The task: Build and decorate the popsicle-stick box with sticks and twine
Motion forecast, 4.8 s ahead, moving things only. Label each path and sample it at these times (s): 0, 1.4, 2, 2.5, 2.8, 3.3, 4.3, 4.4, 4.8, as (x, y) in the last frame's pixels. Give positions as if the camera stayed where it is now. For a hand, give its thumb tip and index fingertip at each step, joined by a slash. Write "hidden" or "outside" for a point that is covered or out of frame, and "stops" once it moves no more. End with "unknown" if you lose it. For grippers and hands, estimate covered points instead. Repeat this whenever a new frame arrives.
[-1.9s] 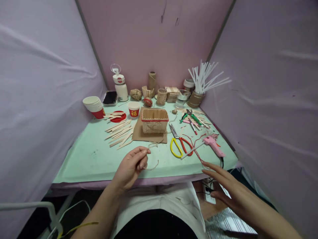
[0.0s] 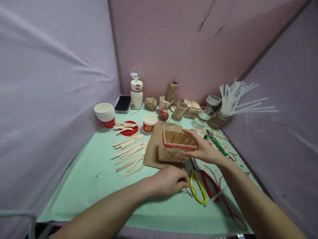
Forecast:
popsicle-stick box with red trim: (177, 145) (178, 132) stops
short piece of jute twine: (189, 189) (169, 154) (179, 164) (179, 169) (177, 168) (176, 168) (175, 155) (177, 155) (174, 154)
left hand: (188, 185)/(189, 187) (164, 156)/(159, 158) (172, 152)/(168, 152) (177, 155)/(173, 153) (181, 157)/(176, 156) (180, 156)/(176, 155) (179, 154)/(177, 151) (180, 154)/(177, 152) (178, 151)/(174, 149)
right hand: (184, 151)/(183, 129) (176, 153)/(176, 159) (177, 153)/(174, 157) (181, 153)/(179, 154) (180, 154)/(179, 153) (180, 152)/(179, 154) (179, 153)/(173, 147) (179, 153)/(172, 148) (175, 153)/(177, 148)

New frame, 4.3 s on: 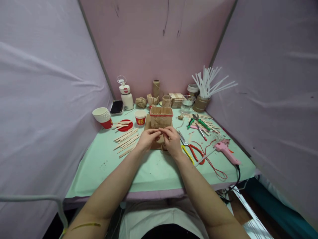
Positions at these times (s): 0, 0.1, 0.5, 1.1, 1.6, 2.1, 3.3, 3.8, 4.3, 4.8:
short piece of jute twine: (160, 134) (162, 134) (160, 134) (160, 136) (161, 133) (162, 133) (163, 135) (162, 138) (166, 137) (166, 135)
left hand: (163, 132)/(162, 132) (162, 131)/(162, 132) (161, 130)/(160, 131) (161, 135)/(160, 136) (160, 132)/(160, 133) (161, 133)/(161, 133) (162, 132)/(162, 133) (163, 131)/(162, 133) (164, 136)/(164, 139) (163, 133)/(164, 137)
right hand: (163, 132)/(158, 129) (163, 132)/(158, 129) (162, 133)/(162, 129) (162, 133)/(161, 133) (162, 132)/(161, 133) (163, 131)/(162, 132) (164, 133)/(162, 136) (162, 132)/(162, 134) (168, 127)/(168, 130) (169, 127)/(169, 129)

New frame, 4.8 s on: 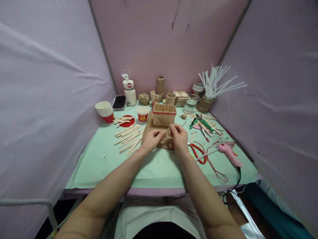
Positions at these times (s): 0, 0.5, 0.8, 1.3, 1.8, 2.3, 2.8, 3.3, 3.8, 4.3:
right hand: (171, 125)/(171, 127) (165, 129)/(165, 130) (167, 129)/(168, 131) (166, 129)/(167, 131) stops

